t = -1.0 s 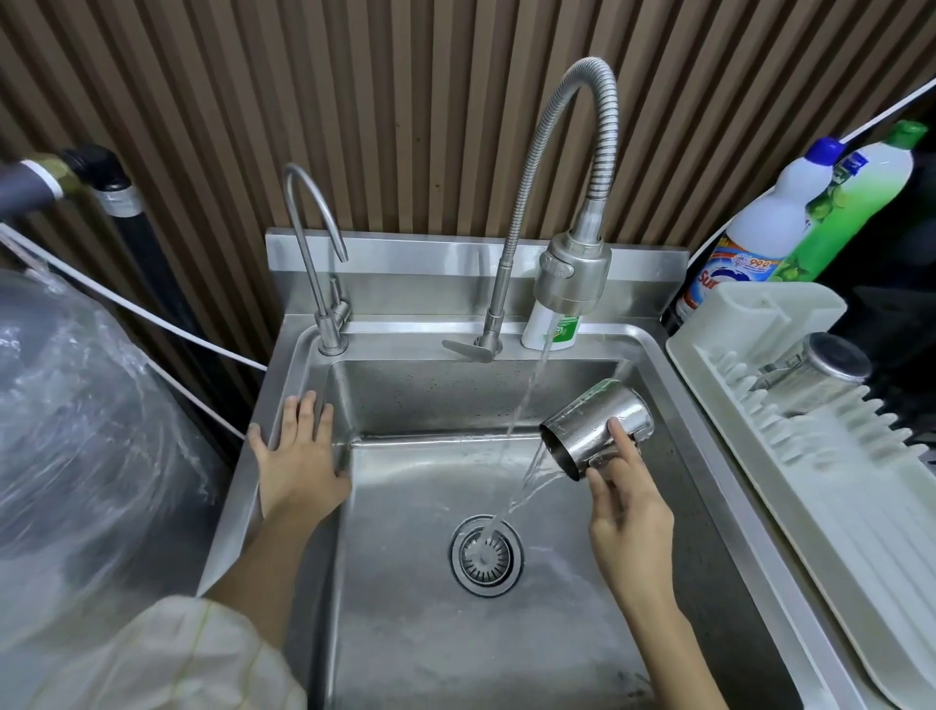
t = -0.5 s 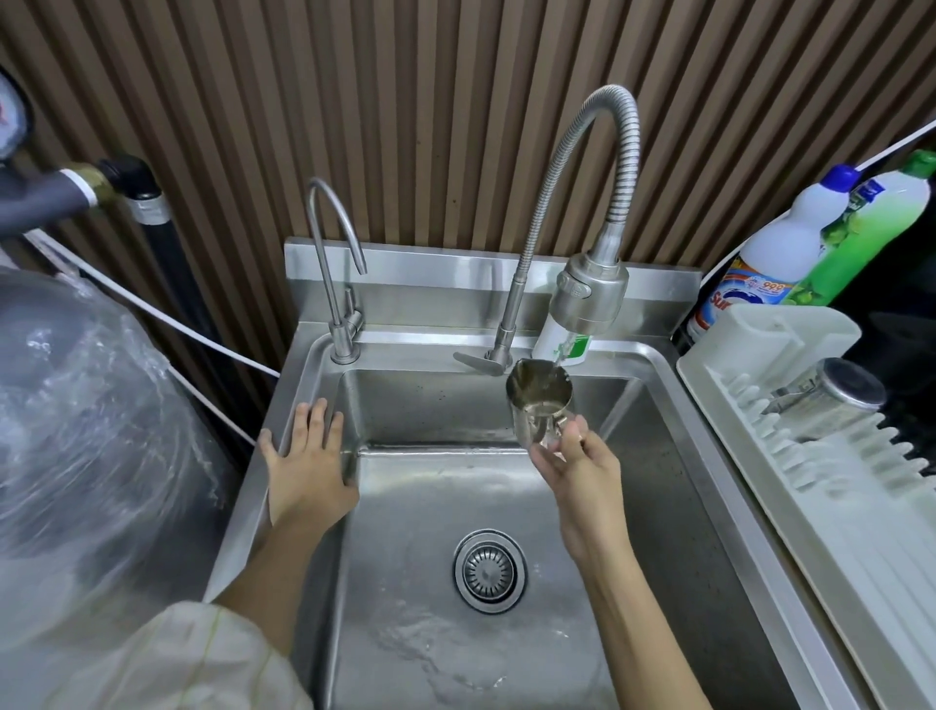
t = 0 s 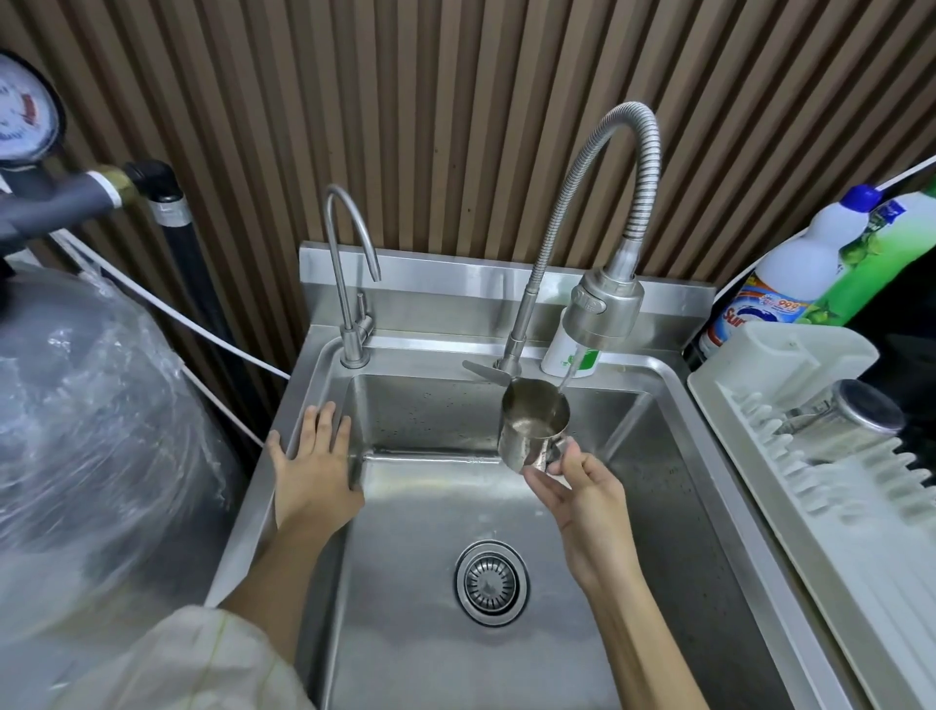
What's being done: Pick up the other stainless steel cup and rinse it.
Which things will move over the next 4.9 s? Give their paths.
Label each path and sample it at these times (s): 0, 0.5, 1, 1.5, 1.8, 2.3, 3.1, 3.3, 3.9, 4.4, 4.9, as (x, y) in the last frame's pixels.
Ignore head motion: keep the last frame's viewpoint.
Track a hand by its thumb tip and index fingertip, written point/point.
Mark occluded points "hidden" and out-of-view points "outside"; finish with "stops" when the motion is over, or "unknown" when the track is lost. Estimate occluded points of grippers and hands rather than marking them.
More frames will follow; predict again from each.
stainless steel cup with handle: (534, 425) (532, 430) (532, 432) (550, 423) (529, 430) (548, 417) (603, 396) (554, 410) (523, 417) (513, 393) (523, 410)
right hand: (570, 442)/(558, 473) (573, 443)/(566, 474) (561, 449)/(559, 450) (579, 446)/(562, 457) (568, 448)/(554, 474) (579, 441)/(560, 455) (600, 446)/(608, 475) (568, 431)/(564, 453) (584, 408)/(574, 447) (563, 395)/(549, 428) (579, 417)/(571, 455)

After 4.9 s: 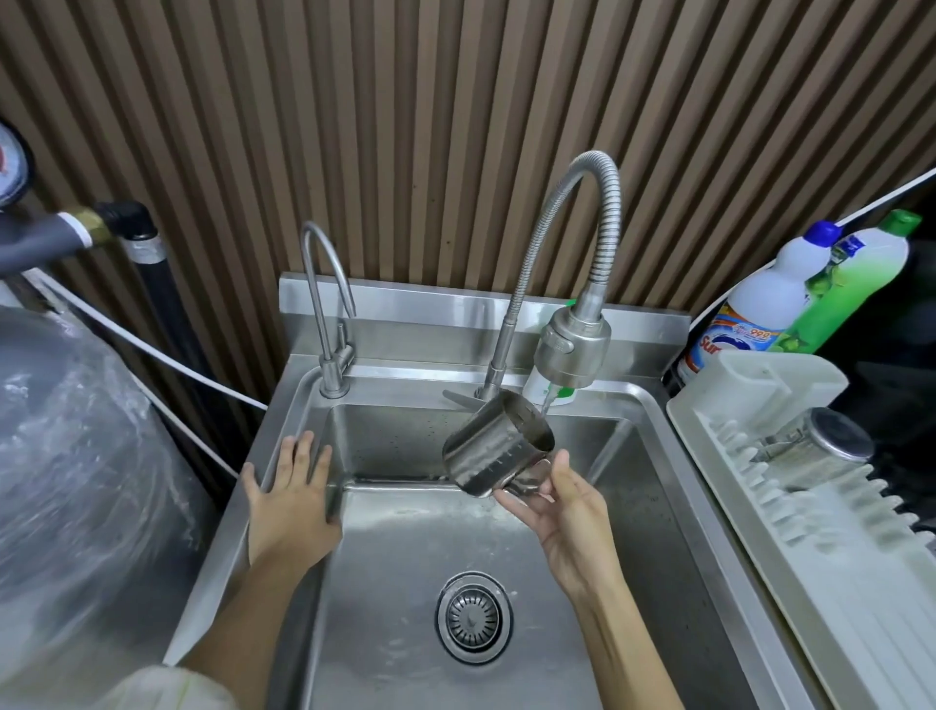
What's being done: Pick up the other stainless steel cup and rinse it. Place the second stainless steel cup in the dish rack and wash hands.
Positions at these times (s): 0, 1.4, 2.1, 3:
stainless steel cup with handle: (497, 444) (632, 517) outside (935, 562)
left hand: (335, 514)/(324, 445) (659, 552)/(613, 458) outside (771, 460)/(747, 426)
right hand: (554, 450)/(546, 488) (704, 485)/(695, 463) outside (933, 488)/(914, 469)

